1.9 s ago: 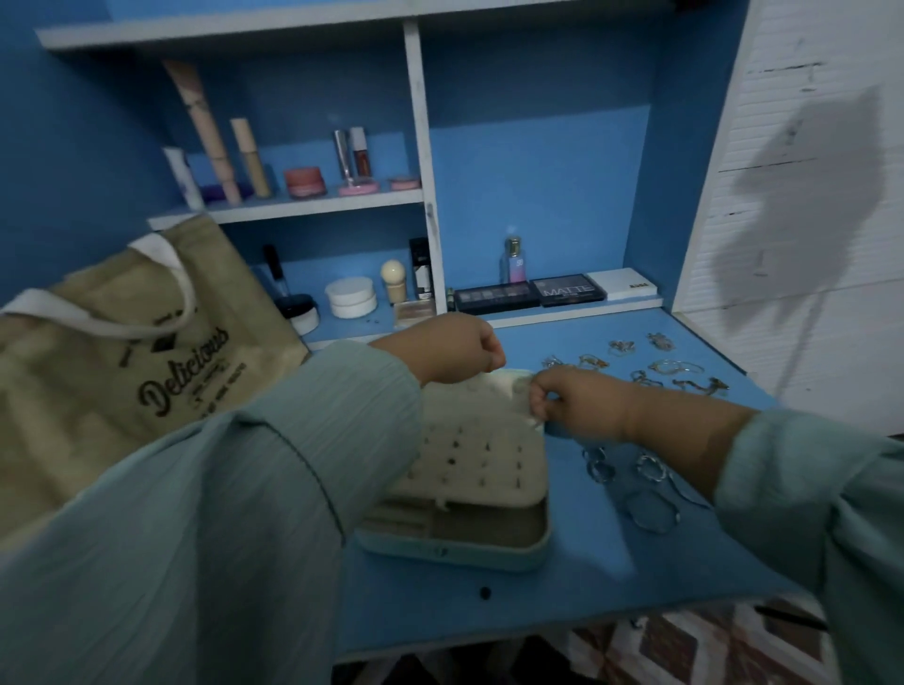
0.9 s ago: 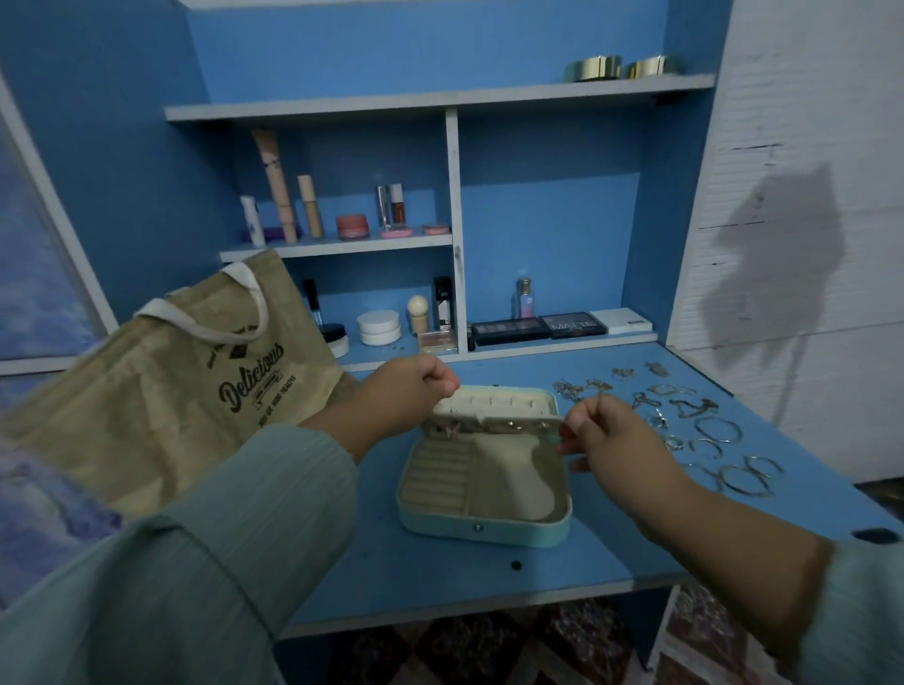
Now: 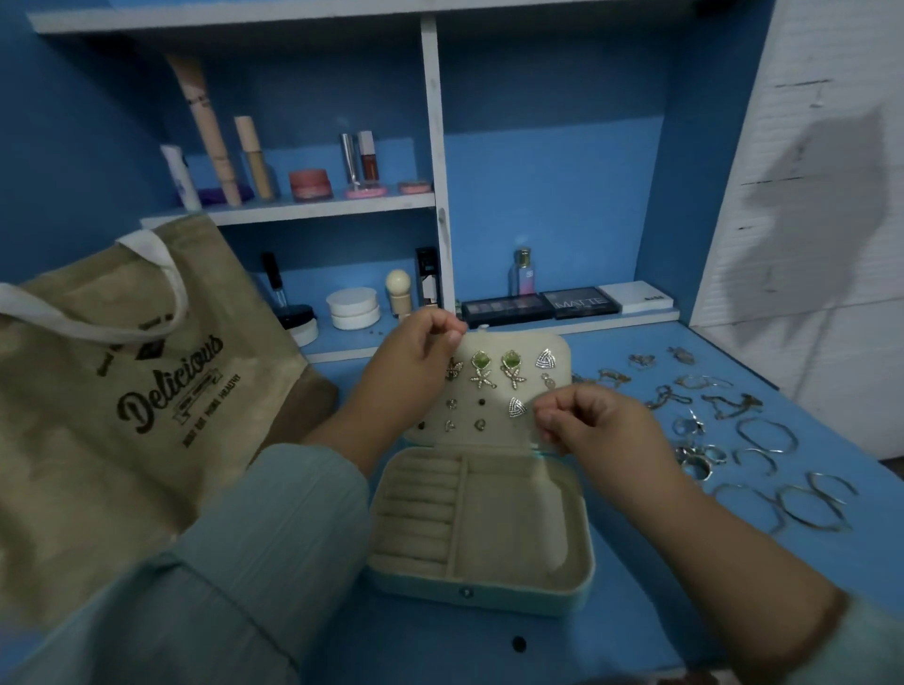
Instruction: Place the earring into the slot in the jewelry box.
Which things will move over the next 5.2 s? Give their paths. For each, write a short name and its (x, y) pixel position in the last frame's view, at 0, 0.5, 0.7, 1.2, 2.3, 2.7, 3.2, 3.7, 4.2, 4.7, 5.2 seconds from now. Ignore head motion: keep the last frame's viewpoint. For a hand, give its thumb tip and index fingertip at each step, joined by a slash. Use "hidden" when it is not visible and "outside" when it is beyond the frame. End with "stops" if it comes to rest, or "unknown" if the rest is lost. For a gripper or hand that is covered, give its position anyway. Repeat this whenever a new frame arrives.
small silver stud earring: (534, 408) (518, 425) (513, 424) (503, 420) (502, 423) (504, 423) hidden hidden hidden hidden hidden
left hand: (458, 326)/(468, 331) (453, 343)/(464, 343) (452, 343)/(460, 343) (440, 352)/(449, 349) (441, 353)/(447, 352) (429, 342)/(444, 346) (466, 346)/(475, 355) (504, 395)/(509, 391) (496, 426)/(518, 416) (509, 423)/(529, 414) (511, 427)/(529, 421)
right hand: (537, 412)/(530, 416) (522, 422)/(509, 423) (521, 423)/(506, 427) (508, 421)/(501, 428) (499, 408)/(518, 408) (499, 421)/(543, 374) (503, 431)/(539, 412) (510, 438)/(553, 427) (515, 434)/(550, 431) (515, 430)/(550, 432) (522, 425)/(557, 432)

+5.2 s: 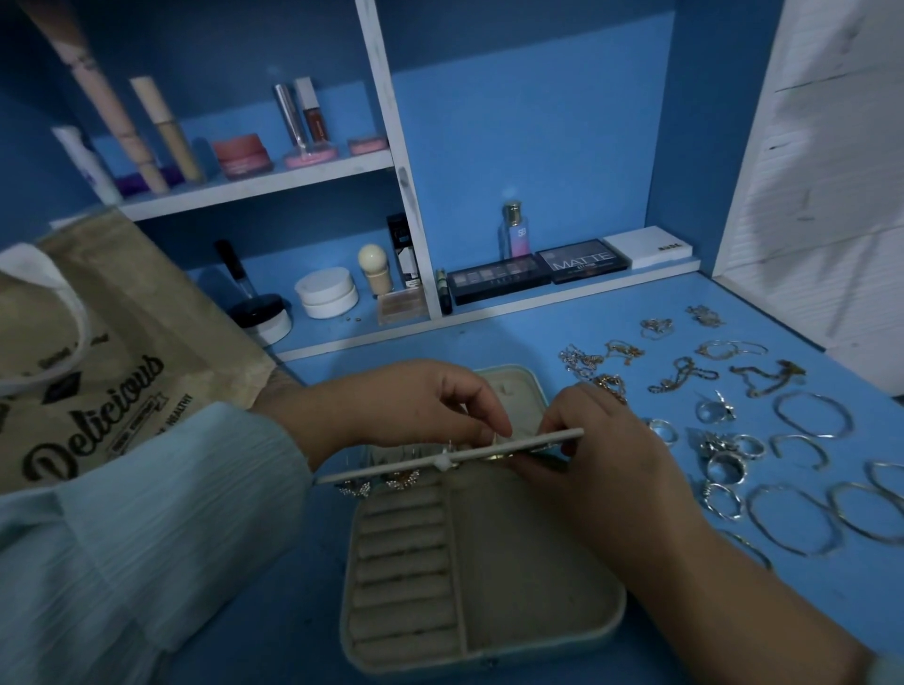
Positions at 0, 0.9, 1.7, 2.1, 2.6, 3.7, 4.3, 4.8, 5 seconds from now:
left hand: (499, 438)/(518, 434) (501, 440)/(514, 438) (489, 431)/(494, 444) (502, 436)/(509, 447) (490, 434)/(498, 441) (492, 433)/(500, 440) (492, 434)/(498, 446) stops

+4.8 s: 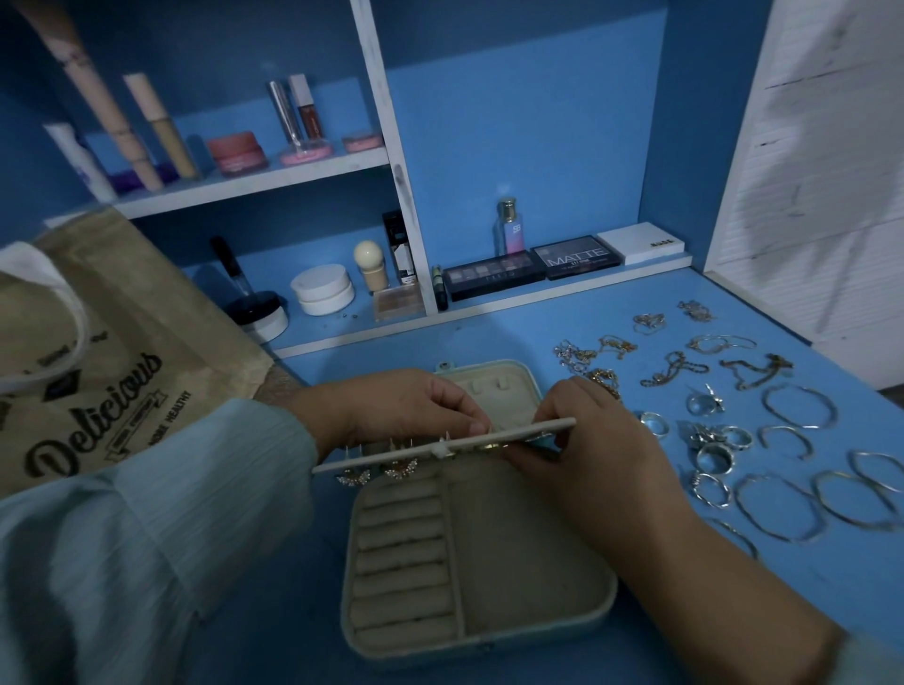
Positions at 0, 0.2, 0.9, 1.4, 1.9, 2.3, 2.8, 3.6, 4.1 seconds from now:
mint jewelry box with hinged earring panel: (473, 510) (474, 510) (473, 513) (473, 513) (472, 512) (470, 525) (475, 548) (478, 546) (495, 540)
left hand: (485, 429)/(493, 437) (488, 429)/(492, 440) (488, 425)/(500, 431) (485, 425)/(495, 433) (473, 351)/(504, 358) (526, 449)/(530, 431) (583, 495)/(587, 456) (594, 526)/(595, 485) (658, 527)/(637, 499)
right hand: (500, 443)/(542, 435) (495, 444)/(546, 436) (498, 445)/(547, 430) (491, 434)/(548, 434) (495, 428)/(543, 420) (539, 438)/(530, 429) (701, 369)/(674, 360) (673, 347)/(664, 353) (736, 410)/(732, 414)

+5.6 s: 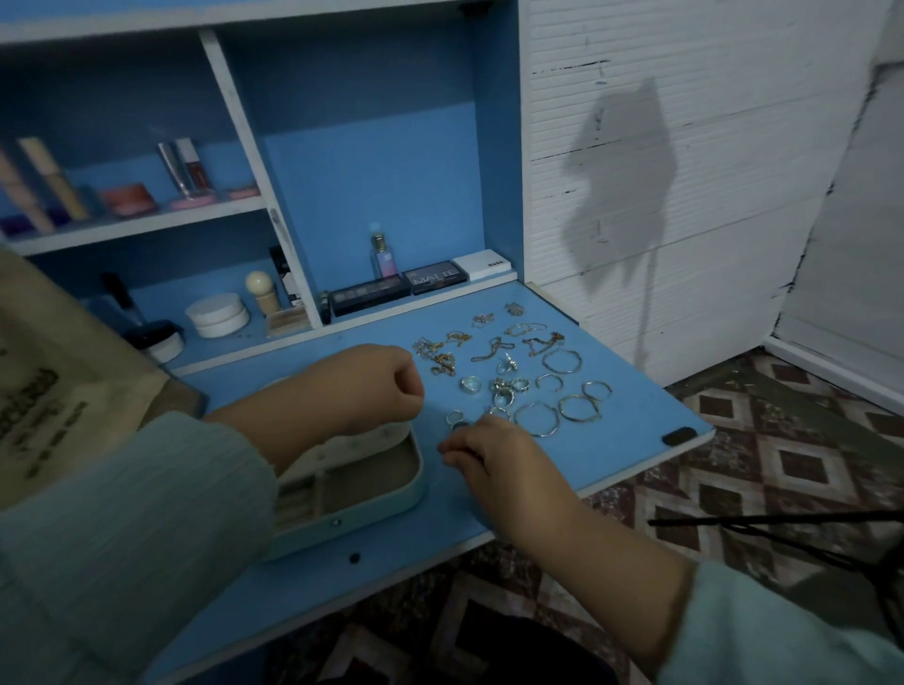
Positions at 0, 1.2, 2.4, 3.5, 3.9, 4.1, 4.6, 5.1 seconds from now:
mint jewelry box with hinged earring panel: (336, 466) (322, 449) (330, 444) (335, 458) stops
small dark stud earring: (441, 449) (388, 406) (381, 396) hidden hidden hidden hidden hidden
left hand: (421, 395)/(421, 396) (326, 333)/(335, 334) (320, 306)/(326, 314) (380, 380)/(384, 383) (377, 381)/(382, 389) (376, 381)/(381, 389) (380, 377)/(378, 388) (383, 382)/(385, 391)
right hand: (444, 438)/(432, 432) (379, 401)/(388, 400) (378, 386)/(384, 383) (407, 410)/(393, 400) (404, 401)/(394, 400) (407, 409)/(395, 400) (405, 409)/(396, 402) (395, 406)/(393, 404)

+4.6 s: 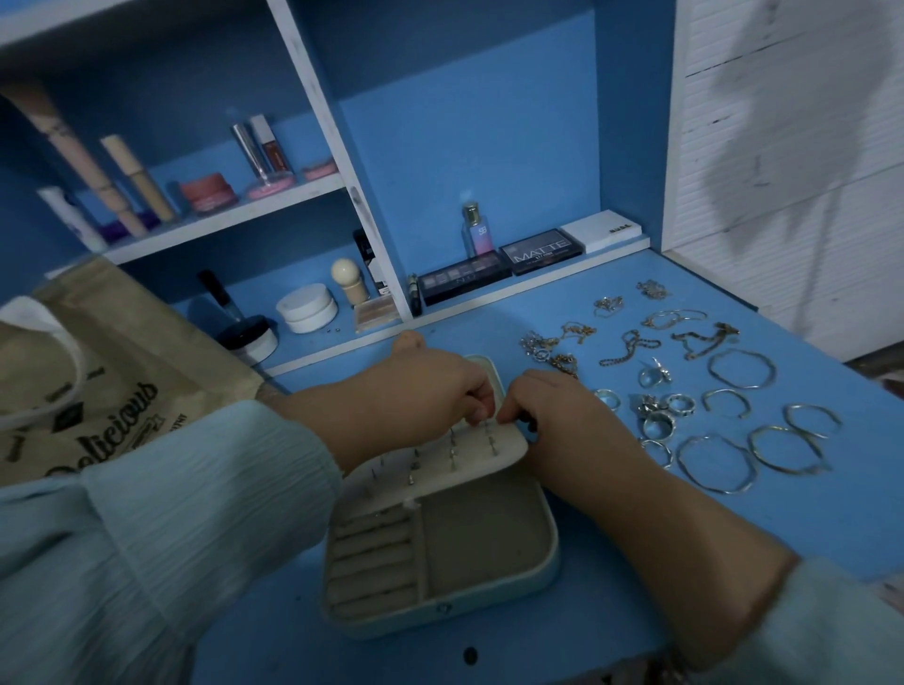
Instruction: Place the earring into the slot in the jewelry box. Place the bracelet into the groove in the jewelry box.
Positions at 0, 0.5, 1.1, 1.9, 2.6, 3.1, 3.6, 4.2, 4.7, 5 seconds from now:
mint jewelry box with hinged earring panel: (438, 501) (436, 500) (435, 502) (435, 502) (431, 499) (416, 507) (426, 483) (436, 492) (427, 479) (427, 479)
left hand: (487, 393)/(484, 406) (491, 399)/(492, 409) (493, 401)/(492, 409) (486, 412)/(487, 418) (439, 397)/(457, 401) (298, 442)/(331, 437) (325, 424)/(339, 398) (342, 431)/(357, 424) (526, 397)/(517, 410) (676, 460)/(680, 449)
right hand: (520, 438)/(508, 428) (507, 431)/(504, 429) (504, 431)/(502, 427) (497, 428)/(503, 427) (496, 412)/(501, 418) (503, 394)/(499, 413) (493, 379)/(490, 376) (500, 376)/(492, 409) (604, 383)/(608, 395) (782, 409)/(763, 404)

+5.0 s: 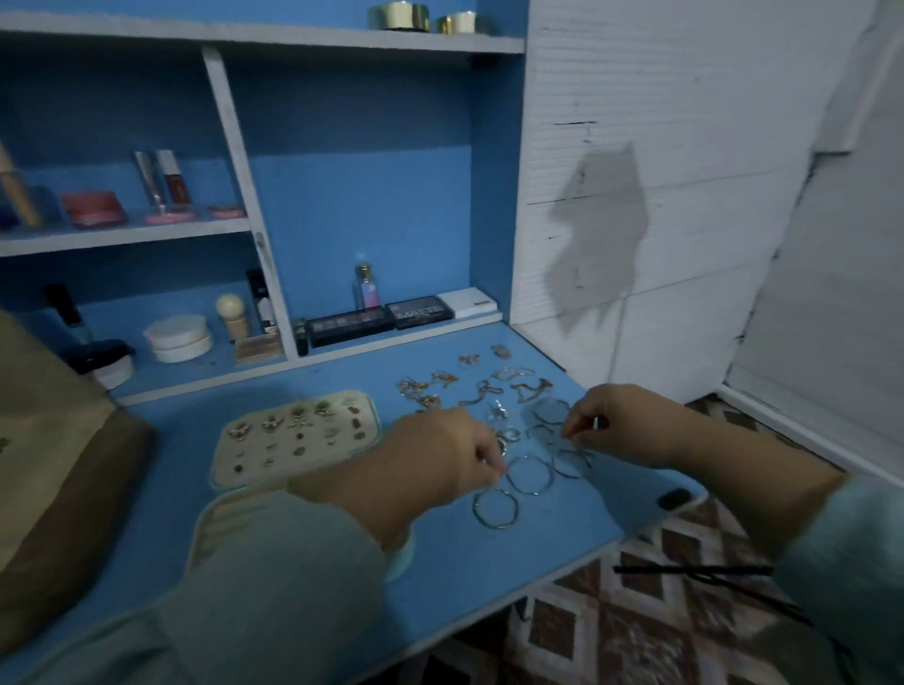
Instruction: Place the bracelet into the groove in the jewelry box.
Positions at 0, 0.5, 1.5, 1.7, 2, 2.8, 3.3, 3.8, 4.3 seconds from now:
thin silver bangle bracelet: (528, 475) (530, 477) (612, 432) (614, 433) (615, 432) (523, 399) (386, 462) (337, 537) (329, 554)
round silver bangle bracelet: (551, 411) (551, 411) (551, 411) (551, 411) (557, 410) (510, 411) (372, 466) (337, 534) (336, 546)
left hand: (501, 468)/(505, 463) (492, 520)/(497, 508) (562, 422)/(558, 424) (548, 399)/(553, 404) (559, 401)/(548, 416) (501, 381)/(513, 407) (360, 441)/(366, 471) (324, 495)/(319, 500) (318, 522)/(305, 496)
right hand: (568, 434)/(559, 432) (560, 498)/(546, 493) (629, 443)/(618, 445) (628, 440)/(617, 443) (628, 442)/(619, 442) (539, 381)/(536, 387) (397, 436)/(397, 437) (344, 512)/(362, 499) (343, 530)/(362, 522)

